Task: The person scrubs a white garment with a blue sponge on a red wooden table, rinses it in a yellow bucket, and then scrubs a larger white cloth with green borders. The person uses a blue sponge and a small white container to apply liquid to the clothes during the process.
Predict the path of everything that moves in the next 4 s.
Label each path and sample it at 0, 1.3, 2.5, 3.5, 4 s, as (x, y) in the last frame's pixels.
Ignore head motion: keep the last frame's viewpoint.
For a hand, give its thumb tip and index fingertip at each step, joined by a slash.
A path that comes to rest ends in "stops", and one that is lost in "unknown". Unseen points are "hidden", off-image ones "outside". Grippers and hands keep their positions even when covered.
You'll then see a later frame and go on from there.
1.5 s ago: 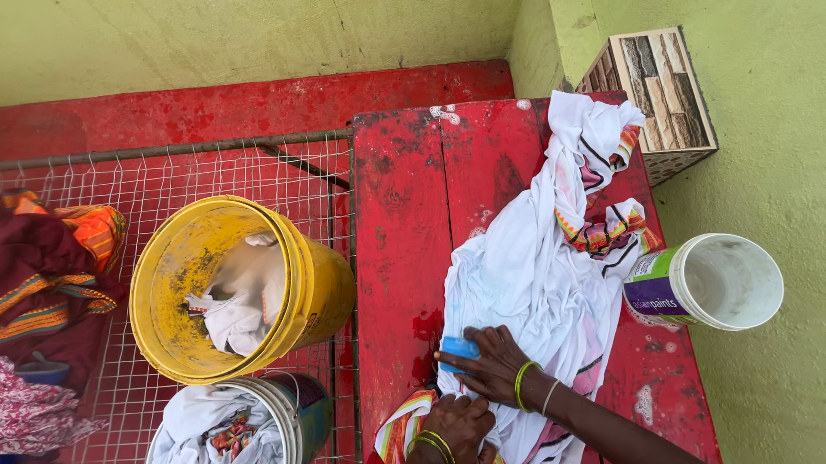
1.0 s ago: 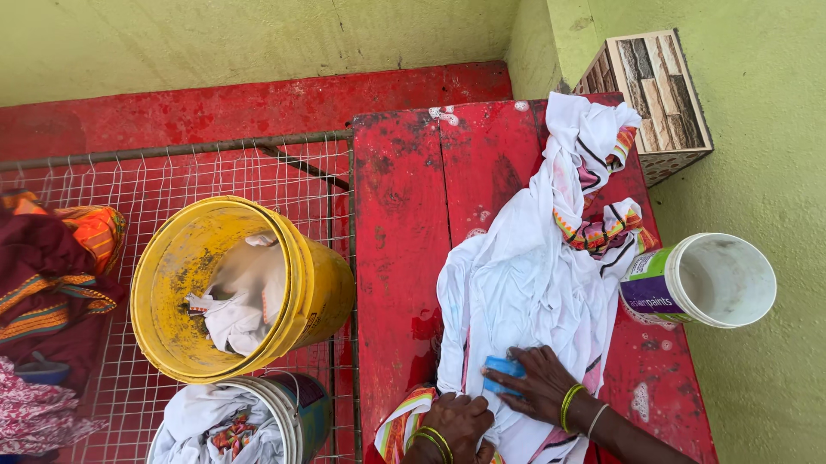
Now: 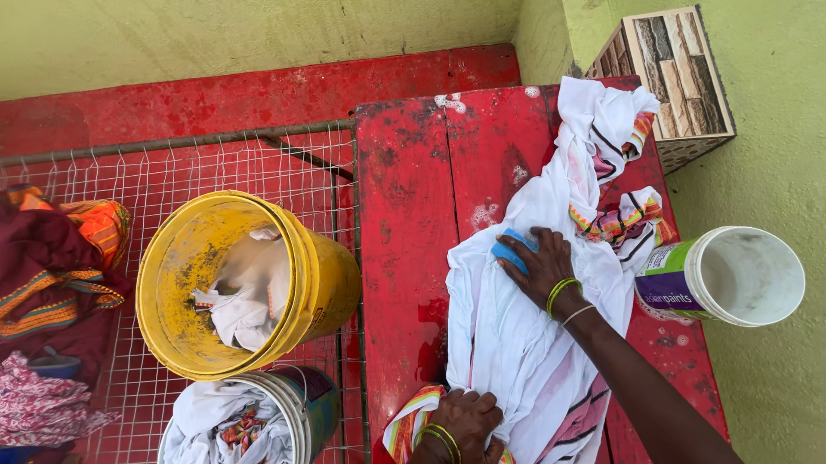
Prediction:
white garment with colorful striped border: (542, 284) (463, 299) (488, 254) (532, 306) (527, 303)
blue soap-like scrubbing block: (514, 249) (541, 348) (615, 143) (533, 230) (566, 217)
left hand: (494, 445)/(492, 423) (364, 262)/(356, 243) (410, 243)/(384, 216) (510, 431)/(517, 406) (503, 433)/(514, 405)
right hand: (504, 264)/(505, 238) (535, 354)/(540, 328) (589, 150)/(623, 139) (513, 239)/(529, 210) (545, 219)/(564, 185)

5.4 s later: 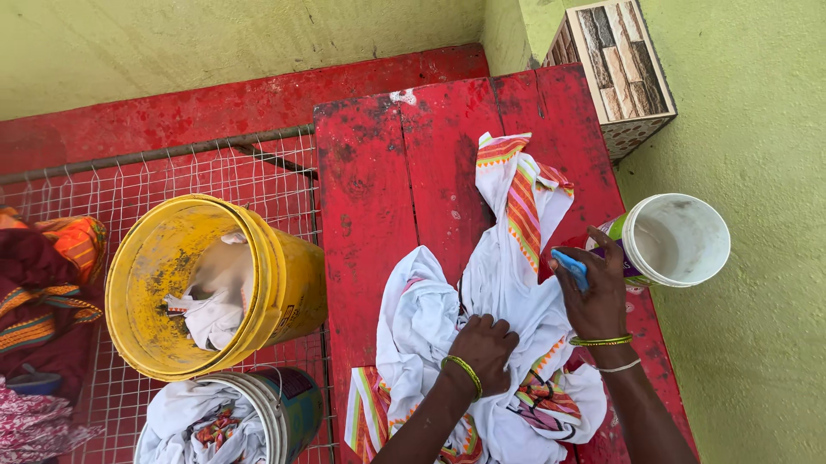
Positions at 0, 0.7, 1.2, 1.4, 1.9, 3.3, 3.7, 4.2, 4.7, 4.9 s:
white garment with colorful striped border: (490, 316) (483, 335) (487, 332) (481, 328) (473, 345) (459, 296) (461, 282) (446, 293) (441, 314) (445, 310)
blue soap-like scrubbing block: (569, 267) (473, 315) (489, 273) (505, 245) (534, 328) (480, 240) (563, 353) (584, 347) stops
small white paint tub with purple and green label: (665, 242) (665, 242) (665, 242) (665, 242) (665, 242) (665, 242) (665, 242) (626, 238) (589, 237) (630, 241)
left hand: (504, 369)/(508, 346) (497, 429)/(501, 391) (496, 426)/(499, 386) (474, 426)/(476, 379) (467, 355)/(462, 296) (489, 390)/(491, 371) (519, 337)/(504, 292) (418, 255)/(402, 232) (480, 272)/(477, 249) (476, 293)/(471, 265)
right hand: (559, 263)/(567, 249) (463, 343)/(449, 301) (476, 302)/(473, 262) (501, 261)/(512, 218) (534, 328)/(515, 286) (470, 251)/(477, 221) (551, 353)/(551, 327) (584, 271)/(583, 222) (564, 287)/(554, 253) (605, 271)/(611, 231)

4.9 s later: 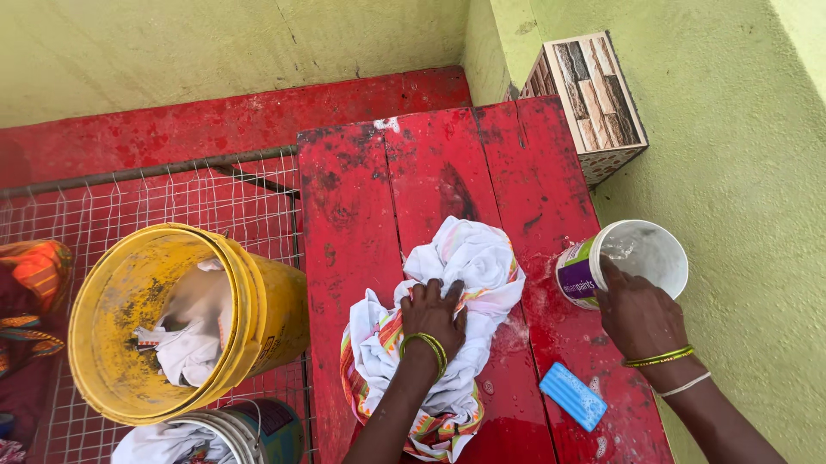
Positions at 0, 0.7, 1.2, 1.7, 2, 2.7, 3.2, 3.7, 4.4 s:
white garment with colorful striped border: (432, 329) (466, 288) (442, 317) (455, 275) (427, 304) (451, 288) (458, 308) (447, 295) (448, 301)
left hand: (464, 312)/(459, 282) (461, 274)/(432, 244) (443, 298)/(431, 281) (475, 263)/(453, 235) (453, 246)/(453, 250) (469, 265)/(437, 227) (455, 275)/(449, 278) (382, 257)/(345, 236) (451, 279)/(449, 270)
right hand: (595, 290)/(600, 249) (491, 270)/(495, 243) (453, 291)/(459, 274) (473, 257)/(478, 236) (463, 243)/(470, 254) (438, 246)/(443, 211) (486, 263)/(499, 275) (514, 258)/(515, 232) (470, 282)/(472, 274)

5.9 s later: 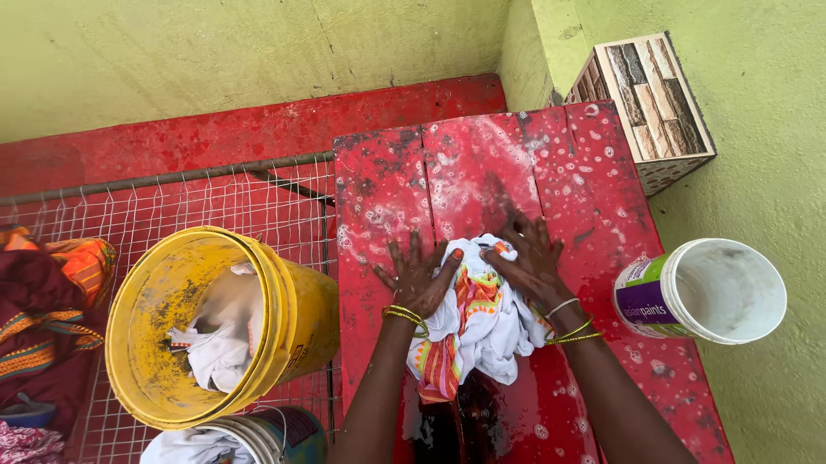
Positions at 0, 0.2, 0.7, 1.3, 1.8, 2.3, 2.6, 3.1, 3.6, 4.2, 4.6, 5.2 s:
white garment with colorful striped border: (475, 312) (477, 335) (471, 349) (479, 335) (486, 328) (480, 319) (483, 321) (491, 303) (488, 328) stops
small white paint tub with purple and green label: (700, 291) (700, 291) (700, 291) (700, 291) (700, 291) (700, 291) (700, 291) (700, 291) (702, 406) (368, 271) (210, 288) (256, 301)
left hand: (466, 258)/(442, 237) (473, 377)/(474, 315) (489, 410)/(465, 365) (477, 333)/(458, 316) (482, 321)/(470, 301) (474, 298)/(458, 304) (470, 292)/(462, 297) (473, 356)/(466, 330) (569, 294)/(571, 279) (343, 266)/(346, 258) (225, 330)/(169, 304) (258, 317)/(251, 283)
right hand: (481, 259)/(493, 227) (495, 365)/(510, 332) (488, 425)/(483, 381) (487, 376)/(479, 301) (489, 360)/(484, 290) (479, 353)/(477, 287) (481, 349)/(483, 290) (661, 345)/(706, 279) (621, 316)/(632, 295) (398, 284)/(410, 267) (222, 301)/(226, 289) (285, 297)/(302, 284)

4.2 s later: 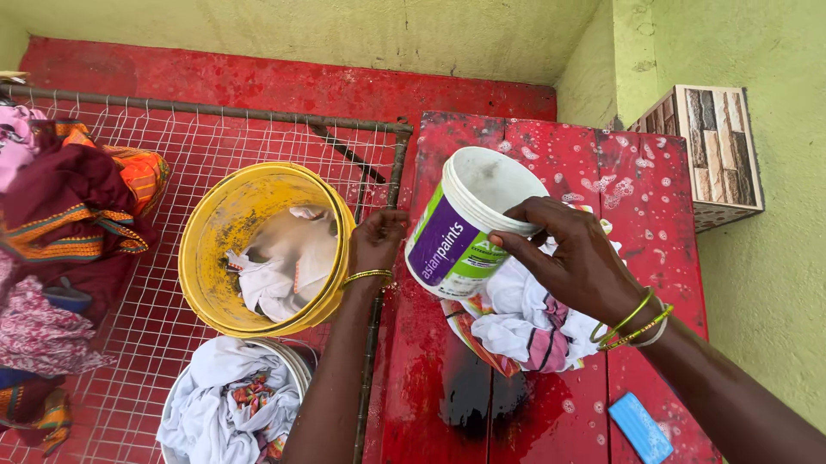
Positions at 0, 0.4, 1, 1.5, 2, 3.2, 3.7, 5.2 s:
white garment with colorful striped border: (527, 309) (527, 309) (527, 309) (527, 309) (527, 309) (527, 309) (521, 280) (527, 294)
small white paint tub with purple and green label: (474, 222) (273, 219) (290, 243) (291, 244) (283, 242) (426, 301) (694, 357) (803, 282)
left hand: (403, 223)/(405, 216) (277, 262)/(229, 228) (292, 259)/(292, 226) (297, 267)/(292, 224) (292, 264)/(287, 227) (442, 248)/(447, 238) (554, 275)/(568, 227) (528, 262)/(521, 250)
right hand: (496, 239)/(504, 228) (282, 234)/(287, 224) (319, 246)/(336, 238) (316, 245)/(339, 232) (300, 253)/(332, 227) (487, 359)/(491, 330) (702, 395)/(707, 377) (532, 258)/(533, 254)

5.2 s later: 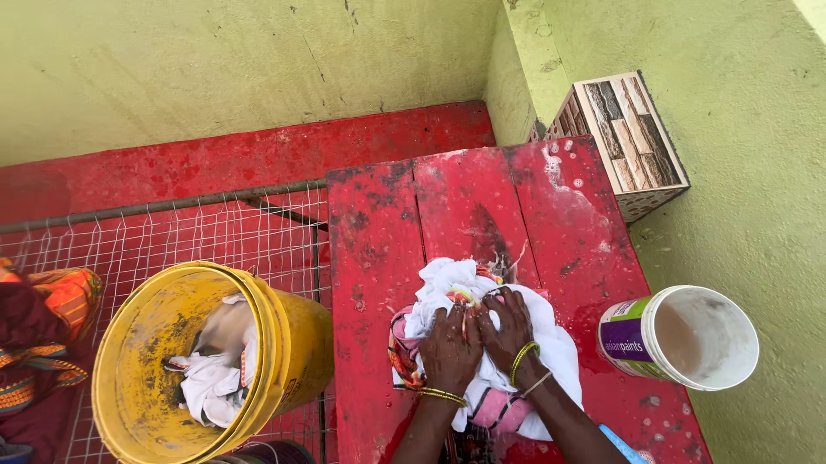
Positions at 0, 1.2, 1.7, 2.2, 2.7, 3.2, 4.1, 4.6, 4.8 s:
white garment with colorful striped border: (480, 345) (476, 348) (473, 351) (475, 336) (474, 373) (479, 352) (476, 395) (472, 373) (472, 366)
left hand: (473, 312)/(466, 299) (395, 312)/(373, 287) (483, 302)/(470, 306) (425, 325)/(391, 288) (459, 314)/(457, 324) (458, 295)/(445, 292) outside/(498, 410) (503, 393)/(469, 346) (497, 362)/(465, 326)
right hand: (478, 306)/(480, 300) (556, 305)/(543, 279) (469, 306)/(477, 287) (543, 306)/(528, 292) (472, 310)/(478, 307) (463, 296)/(477, 286) outside/(491, 419) (489, 417)/(485, 357) (474, 394)/(483, 331)

